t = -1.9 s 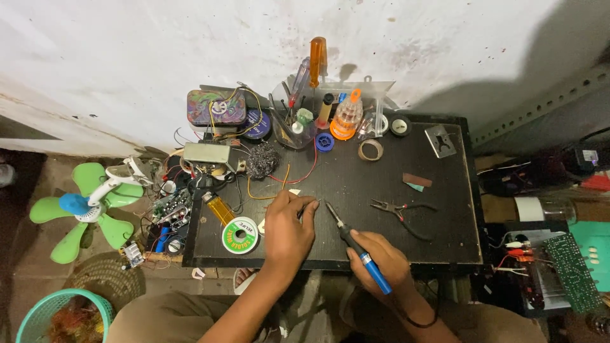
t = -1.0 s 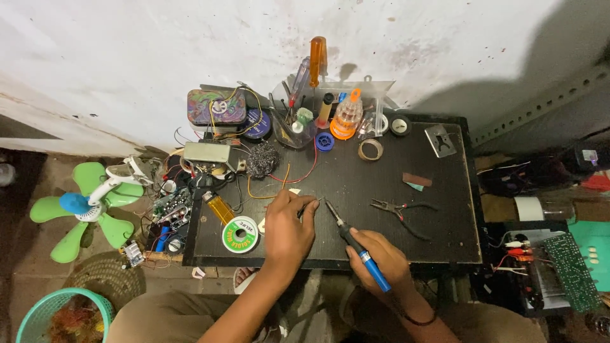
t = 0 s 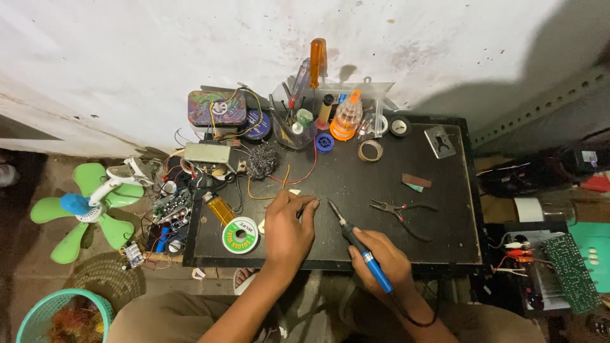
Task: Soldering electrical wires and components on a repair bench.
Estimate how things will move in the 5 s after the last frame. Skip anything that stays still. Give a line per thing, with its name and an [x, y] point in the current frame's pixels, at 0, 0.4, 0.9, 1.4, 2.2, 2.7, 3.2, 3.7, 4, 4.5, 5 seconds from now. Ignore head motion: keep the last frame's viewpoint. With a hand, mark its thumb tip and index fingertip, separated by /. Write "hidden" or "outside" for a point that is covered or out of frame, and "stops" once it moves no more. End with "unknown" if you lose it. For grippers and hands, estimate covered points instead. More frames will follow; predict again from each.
blue-handled soldering iron: [359, 247] [358, 246] [357, 246] [358, 245] [378, 243] stops
thin grey wire: [318, 199] [319, 198] [319, 199] [320, 199] [339, 196] stops
left hand: [313, 202]/[313, 197] [314, 201]/[313, 197] [314, 202]/[314, 197] [315, 201]/[314, 196] [331, 202]/[335, 196] [333, 200]/[333, 197] [337, 199]/[336, 194] [338, 200]/[338, 196] stops
right hand: [350, 253]/[356, 232] [349, 252]/[353, 233] [349, 253]/[353, 233] [348, 252]/[353, 232] [369, 247]/[375, 227] [369, 243]/[375, 224] [368, 242]/[375, 224] [367, 244]/[374, 226] stops

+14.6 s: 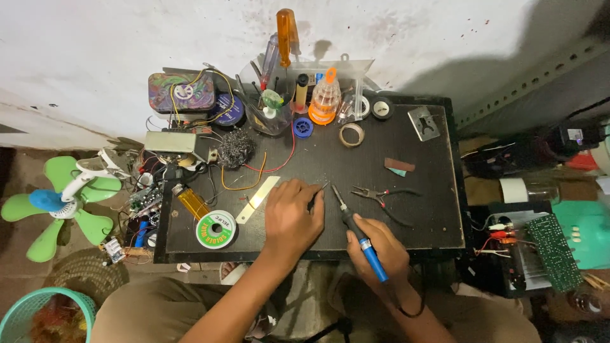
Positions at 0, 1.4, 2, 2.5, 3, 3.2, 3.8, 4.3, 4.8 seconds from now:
blue-handled soldering iron: [358, 233] [386, 222] [401, 228] [389, 234] [381, 236] [382, 235] [381, 238] [377, 237] [375, 237]
thin grey wire: [323, 187] [313, 170] [301, 170] stops
left hand: [319, 191]/[319, 188] [308, 173]/[316, 176] [296, 172]/[308, 175] [295, 163]/[309, 172] [292, 162]/[308, 174] [296, 164]/[308, 177] [297, 168]/[304, 174] stops
right hand: [348, 238]/[356, 218] [377, 221]/[385, 199] [392, 236]/[405, 202] [387, 252]/[400, 221] [378, 258]/[391, 231] [380, 256]/[395, 228] [378, 257]/[390, 229] [372, 257]/[384, 228] [371, 258]/[380, 230]

